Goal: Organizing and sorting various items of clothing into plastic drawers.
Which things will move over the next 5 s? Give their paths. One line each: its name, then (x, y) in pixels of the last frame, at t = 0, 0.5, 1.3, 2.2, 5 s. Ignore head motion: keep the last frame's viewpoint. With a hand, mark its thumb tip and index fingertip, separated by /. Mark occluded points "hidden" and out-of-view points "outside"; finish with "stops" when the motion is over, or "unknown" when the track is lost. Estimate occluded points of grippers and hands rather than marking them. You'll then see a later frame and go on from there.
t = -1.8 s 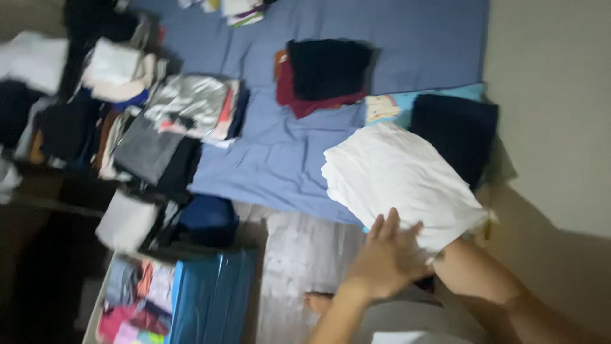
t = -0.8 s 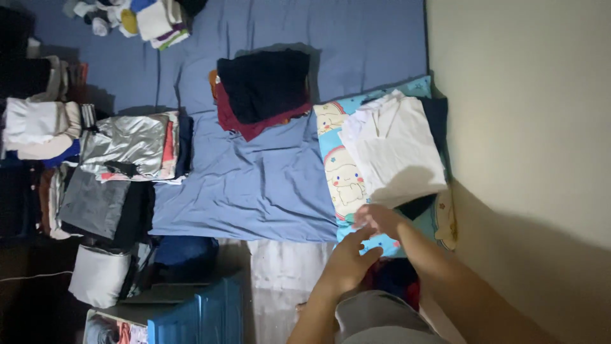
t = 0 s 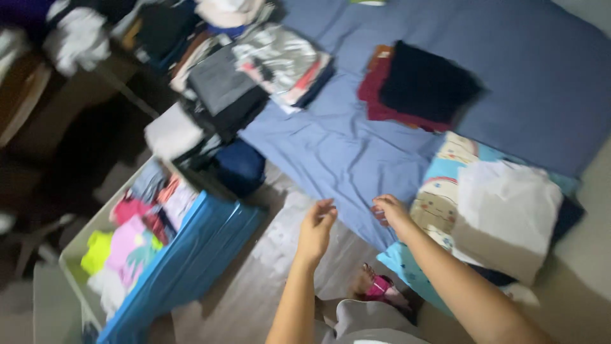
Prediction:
blue plastic clip hanger: hidden outside outside outside (147, 285)
left hand: (333, 211)/(332, 201) (201, 277)/(202, 269) outside outside unknown
right hand: (376, 201)/(374, 201) (272, 229)/(274, 230) (163, 290)/(169, 289) (93, 336)/(101, 334) (166, 294)/(167, 286)

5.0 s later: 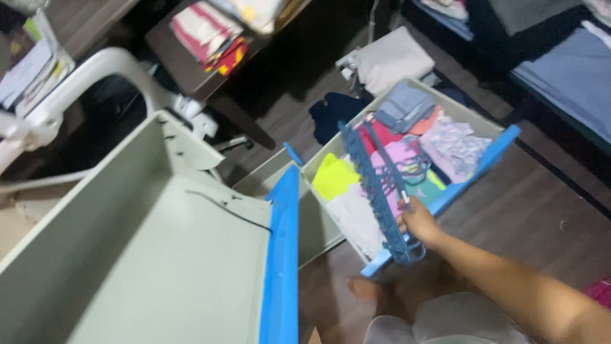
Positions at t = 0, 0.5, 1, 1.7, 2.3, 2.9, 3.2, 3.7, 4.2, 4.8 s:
right hand: (401, 211)/(397, 202) (532, 162)/(498, 159) outside outside outside outside outside outside outside outside

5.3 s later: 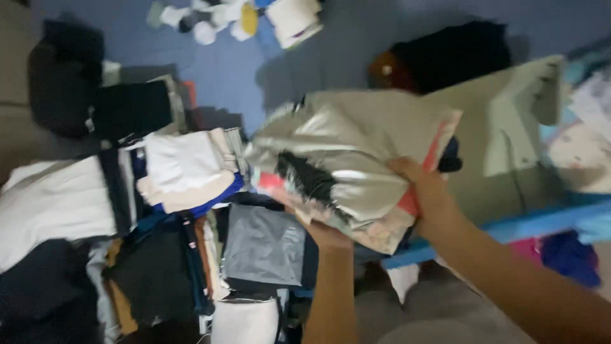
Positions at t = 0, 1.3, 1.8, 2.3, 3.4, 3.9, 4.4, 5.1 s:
folded clothes stack topped with silver shorts: (348, 167) (346, 192) (348, 202) (341, 212) (359, 223) (349, 214) (350, 229) (326, 282)
left hand: (296, 197)/(313, 175) (332, 231)/(326, 222) (347, 257)/(347, 245) (355, 276)/(350, 260) (308, 217)/(296, 205) (348, 233)/(333, 222) (367, 271)/(362, 269) (218, 250)/(198, 243)
right hand: (392, 162)/(387, 161) (356, 225)/(357, 228) (358, 212)/(384, 195) (362, 224)/(380, 191) (315, 208)/(313, 192) (346, 201)/(346, 174) (350, 228)/(345, 199) (275, 226)/(282, 229)

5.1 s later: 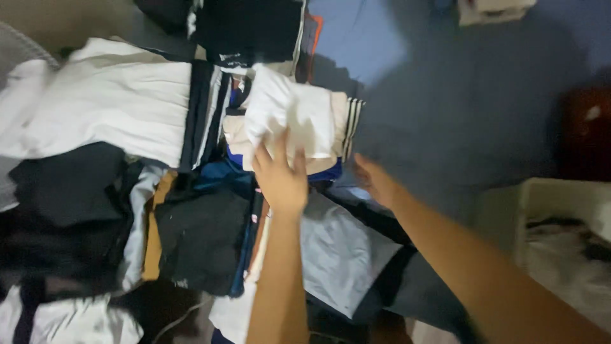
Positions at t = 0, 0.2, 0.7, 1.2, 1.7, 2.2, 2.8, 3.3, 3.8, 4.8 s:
folded stack of white, cream, blue and striped clothes: (291, 124) (313, 130) (323, 128) (359, 118) (420, 152) (384, 159) (391, 166) (395, 167) (401, 175) (401, 138)
left hand: (301, 149)/(283, 127) (316, 141)/(297, 112) (324, 150)/(297, 113) (353, 154)/(323, 101) (441, 220)/(392, 172) (407, 208)/(369, 183) (383, 187)/(364, 127) (393, 171)/(369, 131) (389, 171)/(367, 129) (366, 168)/(395, 155)
right hand: (355, 155)/(349, 161) (358, 147)/(347, 158) (361, 147)/(347, 147) (397, 144)/(381, 131) (431, 149)/(420, 125) (441, 172)/(430, 155) (434, 176)/(422, 164) (433, 173)/(421, 165) (436, 145)/(423, 143) (409, 183)/(411, 173)

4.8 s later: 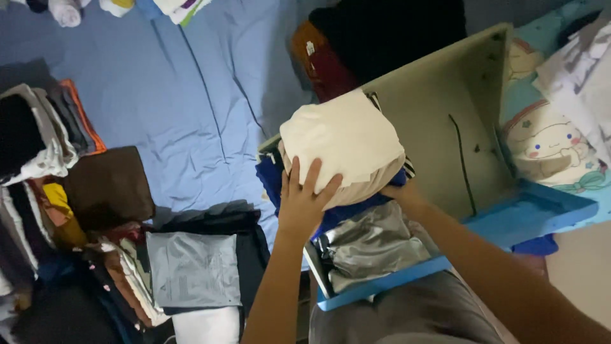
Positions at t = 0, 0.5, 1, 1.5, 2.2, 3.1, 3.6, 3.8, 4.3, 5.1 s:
folded stack of white, cream, blue and striped clothes: (339, 158) (344, 169) (323, 187) (316, 181) (323, 198) (317, 191) (315, 173) (320, 183) (291, 205) (258, 290)
left hand: (319, 197)/(341, 177) (312, 214)/(335, 202) (319, 189)/(297, 171) (315, 196)/(292, 177) (295, 189)/(297, 196) (300, 190)/(280, 193) (334, 186)/(312, 165) (334, 201)/(312, 183) (338, 192)/(309, 169) (292, 283)/(243, 250)
right hand: (376, 189)/(377, 173) (395, 207)/(394, 194) (313, 179)/(303, 157) (311, 186)/(305, 159) (311, 208)/(305, 168) (309, 197)/(303, 159) (327, 181)/(330, 148) (327, 202)/(329, 169) (333, 181)/(332, 146) (236, 192)/(242, 181)

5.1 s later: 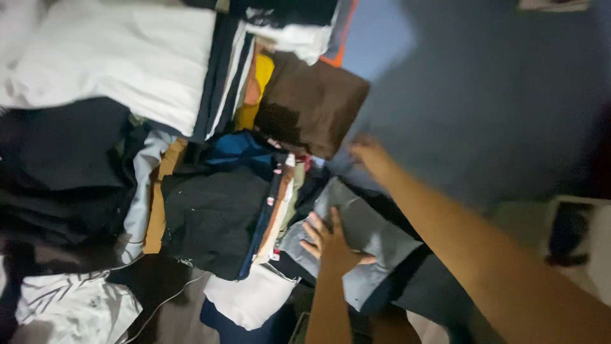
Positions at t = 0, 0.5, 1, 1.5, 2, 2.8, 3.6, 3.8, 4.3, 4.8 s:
folded brown garment: (311, 105) (333, 107) (507, 153) (532, 186) (530, 175) hidden hidden hidden hidden hidden
folded stack of black, white and orange clothes: (291, 21) (291, 21) (291, 21) (291, 21) (291, 21) (291, 21) (245, 58) (244, 59) (251, 69) (246, 64)
left hand: (374, 261)/(330, 210) (373, 256)/(332, 206) (386, 201)/(353, 171) (451, 194)/(433, 164) (474, 198)/(454, 159) (275, 213)/(242, 209) (271, 197)/(232, 174) stops
right hand: (347, 152)/(348, 145) (354, 115)/(352, 107) (517, 165)/(492, 143) (464, 183)/(471, 158) (462, 184)/(475, 154) (366, 195)/(369, 176) (299, 70)/(298, 74) (298, 72)/(296, 75) (289, 72)/(307, 79) (287, 76)/(330, 67)

